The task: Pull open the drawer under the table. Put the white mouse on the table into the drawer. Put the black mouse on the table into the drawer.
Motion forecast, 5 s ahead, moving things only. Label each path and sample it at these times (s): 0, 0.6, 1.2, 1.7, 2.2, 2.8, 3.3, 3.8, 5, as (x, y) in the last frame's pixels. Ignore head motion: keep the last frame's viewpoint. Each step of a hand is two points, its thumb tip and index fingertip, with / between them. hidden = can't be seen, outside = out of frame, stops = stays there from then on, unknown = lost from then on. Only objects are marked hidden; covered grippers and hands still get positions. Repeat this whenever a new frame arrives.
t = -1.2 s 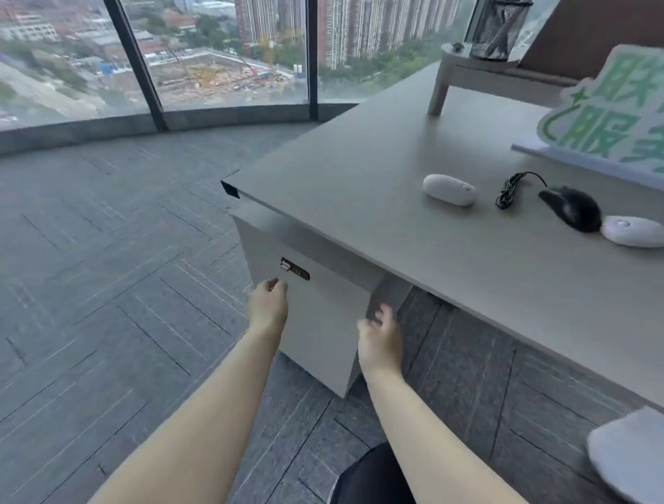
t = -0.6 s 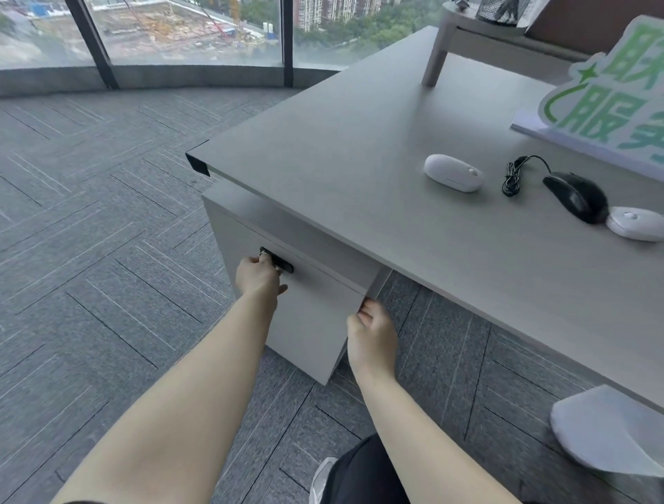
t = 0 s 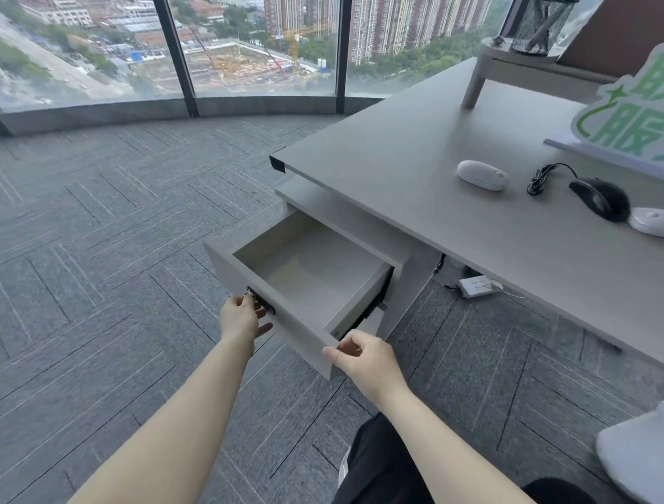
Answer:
light gray drawer: (299, 286) (269, 315) (268, 307) stops
white wireless mouse: (482, 175) (482, 175) (482, 175) (490, 174) (483, 189) (266, 277) (272, 279) hidden hidden
white wireless mouse: (648, 221) (648, 221) (648, 221) (651, 220) (645, 232) (345, 262) (320, 278) (331, 291) (331, 291)
left hand: (249, 296)/(253, 300) (178, 353)/(188, 356) (385, 221)/(387, 204) (497, 200)/(506, 161) (508, 199)/(486, 180) (286, 283)/(255, 275) (283, 280)/(259, 280) (309, 231)/(302, 223) (616, 213)/(618, 205)
right hand: (324, 348)/(340, 360) (245, 448)/(274, 437) (515, 250)/(501, 243) (640, 239)/(652, 199) (639, 234)/(648, 225) (335, 268)/(340, 242) (322, 286)/(322, 269) (344, 242)/(342, 242) outside

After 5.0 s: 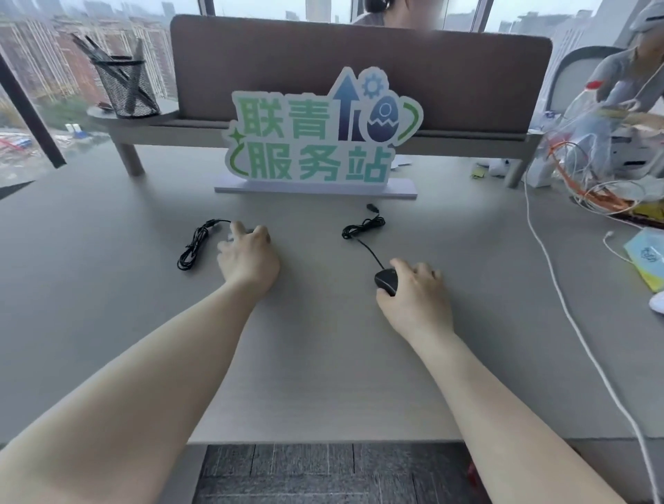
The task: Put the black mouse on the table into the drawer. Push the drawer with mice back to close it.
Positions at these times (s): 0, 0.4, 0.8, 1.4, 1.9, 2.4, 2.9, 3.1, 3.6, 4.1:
black wired mouse: (250, 243) (140, 238) hidden outside outside outside outside outside outside hidden
black wired mouse: (395, 285) (284, 266) outside outside outside outside outside outside outside hidden
left hand: (260, 255)/(265, 244) (163, 249)/(159, 216) unknown
right hand: (383, 288)/(395, 265) (275, 275)/(288, 242) outside outside outside outside unknown

